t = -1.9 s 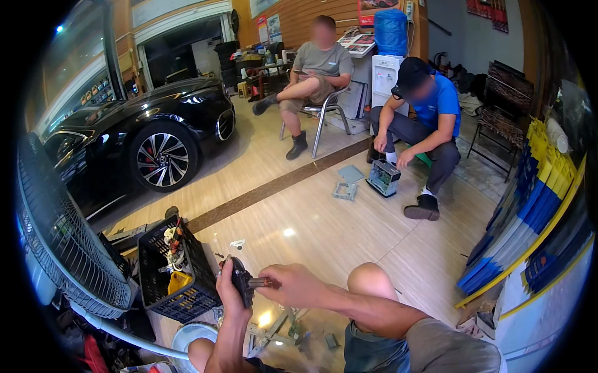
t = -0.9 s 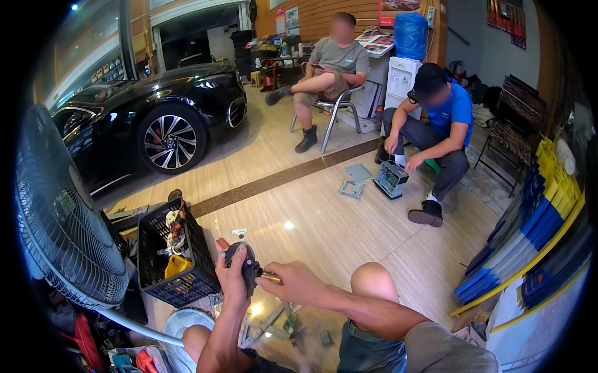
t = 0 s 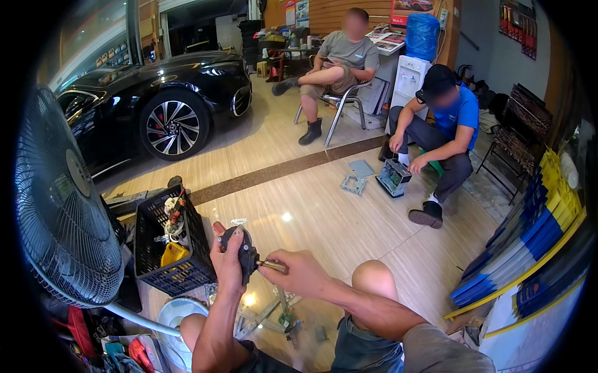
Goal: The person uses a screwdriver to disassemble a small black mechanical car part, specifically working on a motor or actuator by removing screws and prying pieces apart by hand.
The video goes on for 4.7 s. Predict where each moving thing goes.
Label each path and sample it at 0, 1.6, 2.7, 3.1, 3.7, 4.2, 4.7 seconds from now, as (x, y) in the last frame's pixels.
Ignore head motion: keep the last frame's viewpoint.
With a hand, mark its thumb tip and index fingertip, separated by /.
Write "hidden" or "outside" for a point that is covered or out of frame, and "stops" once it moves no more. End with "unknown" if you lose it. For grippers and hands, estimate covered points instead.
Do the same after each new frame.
red-handled screwdriver: (221, 231) (225, 234) (225, 233) (223, 230) (222, 231) (235, 244) (246, 250)

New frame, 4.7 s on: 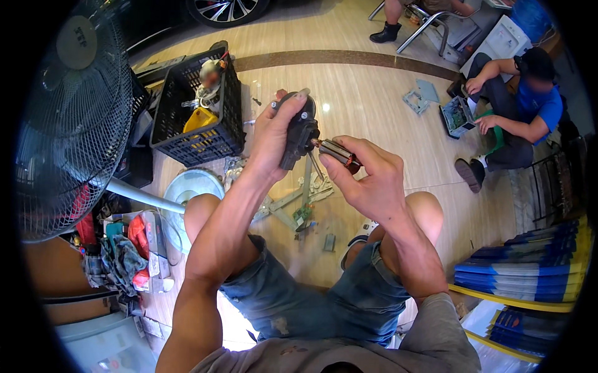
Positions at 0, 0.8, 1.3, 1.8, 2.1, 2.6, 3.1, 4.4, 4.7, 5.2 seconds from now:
black geared motor assembly with exposed rotor: (300, 130) (307, 140) (310, 137) (310, 140) (310, 142) (306, 142) (307, 143) (299, 142) (288, 139) (289, 145)
red-handled screwdriver: (294, 127) hidden hidden hidden hidden (296, 106) hidden (297, 101) (274, 101) (272, 107)
left hand: (301, 93)/(304, 100) (306, 102)/(315, 115) (304, 102)/(322, 110) (302, 98)/(328, 108) (308, 102)/(327, 118) (307, 104)/(318, 116) (310, 102)/(322, 118) (295, 106)/(307, 116) (284, 103)/(291, 109) (301, 129)/(290, 119)
right hand: (327, 159)/(337, 141) (322, 163)/(335, 143) (322, 167)/(332, 143) (318, 171)/(328, 149) (320, 168)/(327, 146) (320, 168)/(326, 146) (317, 171)/(323, 147) (310, 178)/(312, 154) (304, 168)/(311, 146) (296, 174)/(303, 167)

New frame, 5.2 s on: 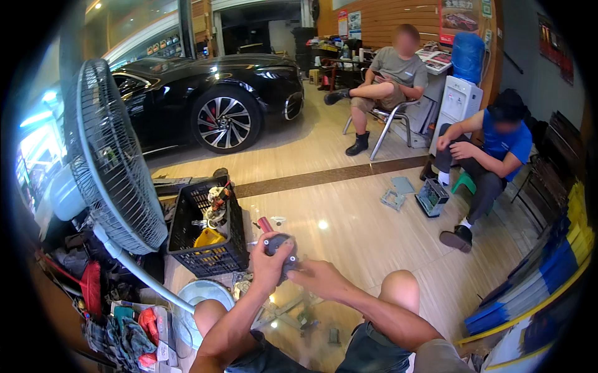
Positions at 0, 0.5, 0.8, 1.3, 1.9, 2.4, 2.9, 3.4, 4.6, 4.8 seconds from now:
black geared motor assembly with exposed rotor: (282, 255) (285, 258) (286, 254) (323, 229) (296, 239) (294, 243) (295, 243) (285, 243) (292, 242) (290, 239)
red-handled screwdriver: (267, 228) (268, 232) (272, 226) (292, 243) (300, 267) (307, 249) (302, 255) (292, 259) stops
left hand: (289, 242)/(281, 236) (291, 245)/(283, 240) (274, 234)/(283, 232) (288, 230)/(298, 236) (273, 229)/(311, 242) (296, 244)/(307, 246) (290, 236)/(304, 244) (284, 233)/(296, 244) (294, 234)/(303, 246) (291, 231)/(301, 242)
right hand: (290, 274)/(296, 270) (291, 277)/(298, 276) (296, 267)/(302, 276) (335, 241)/(332, 263) (305, 252)/(302, 266) (300, 260)/(302, 261) (301, 262)/(302, 256) (300, 261)/(302, 251) (306, 265)/(308, 262) (306, 259)/(308, 258)

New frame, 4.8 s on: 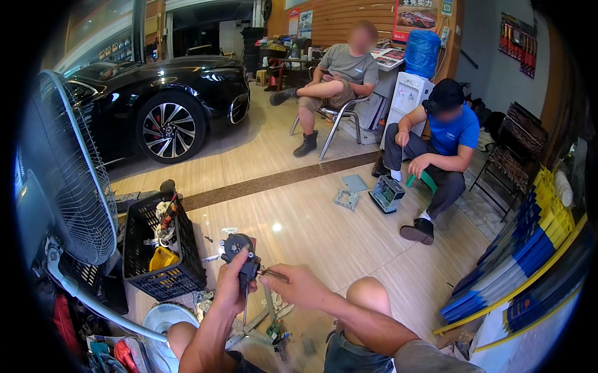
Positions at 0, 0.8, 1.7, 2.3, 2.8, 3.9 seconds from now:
black geared motor assembly with exposed rotor: (243, 258) (239, 258) (229, 255) (235, 256) stops
red-handled screwdriver: (249, 275) (247, 275) (238, 270) (243, 271) stops
left hand: (243, 249)/(256, 260) (240, 249)/(252, 260) (232, 246)/(243, 256) (235, 247)/(247, 257) stops

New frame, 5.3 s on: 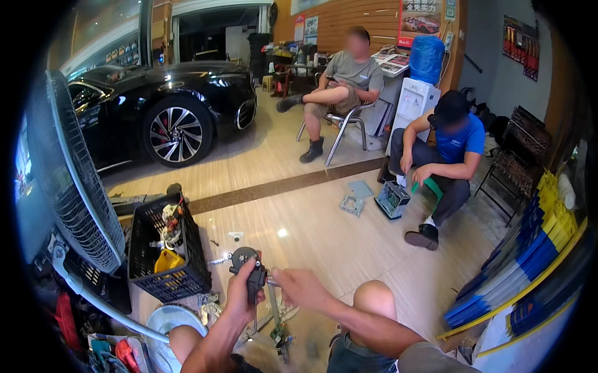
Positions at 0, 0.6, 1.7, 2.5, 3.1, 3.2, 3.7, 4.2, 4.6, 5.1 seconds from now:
black geared motor assembly with exposed rotor: (250, 270) (247, 270) (252, 272) (245, 260) (252, 263) (259, 265) (250, 259) stops
red-handled screwdriver: (257, 286) (254, 286) (258, 287) (258, 266) (273, 272) (282, 273) (339, 237) (301, 269) (299, 265) (284, 292)
left hand: (250, 260)/(259, 270) (247, 261)/(256, 270) (253, 261)/(262, 273) (221, 242)/(255, 251) (226, 246)/(273, 257) (235, 245)/(282, 259) (227, 243)/(258, 254) (233, 242)/(268, 259) (232, 240)/(260, 255) (246, 239)/(262, 249)
right hand: (272, 274)/(276, 288) (268, 279)/(274, 288) (271, 286)/(273, 275) (278, 279)/(282, 251) (287, 263)/(281, 246) (284, 271)/(276, 256) (344, 218)/(338, 226) (279, 271)/(279, 253) (274, 269)/(278, 258) (267, 283)/(268, 268)

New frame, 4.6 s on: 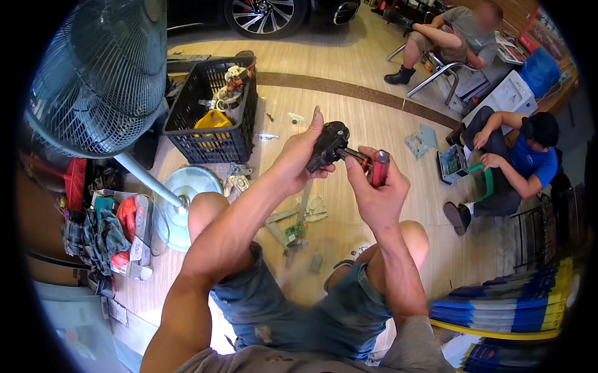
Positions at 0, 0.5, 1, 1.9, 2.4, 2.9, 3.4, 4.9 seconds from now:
black geared motor assembly with exposed rotor: (328, 146) (333, 145) (335, 145) (339, 155) (340, 156) (341, 156) (338, 162) (339, 156)
red-handled screwdriver: (379, 173) (354, 195) (347, 202) (440, 191) (429, 195) (416, 192) (407, 192) (398, 201)
left hand: (317, 113)/(336, 142) (334, 119)/(343, 137) (336, 120)/(341, 137) (340, 133)/(348, 145) (341, 134)/(348, 146) (341, 135)/(348, 147) (338, 143)/(347, 157) (333, 136)/(346, 148)
right hand: (351, 164)/(360, 155) (339, 176)/(352, 160) (337, 177)/(348, 163) (478, 204)/(441, 168) (469, 202)/(427, 174) (432, 182)/(408, 172) (404, 179)/(390, 176) (379, 186)/(378, 183)

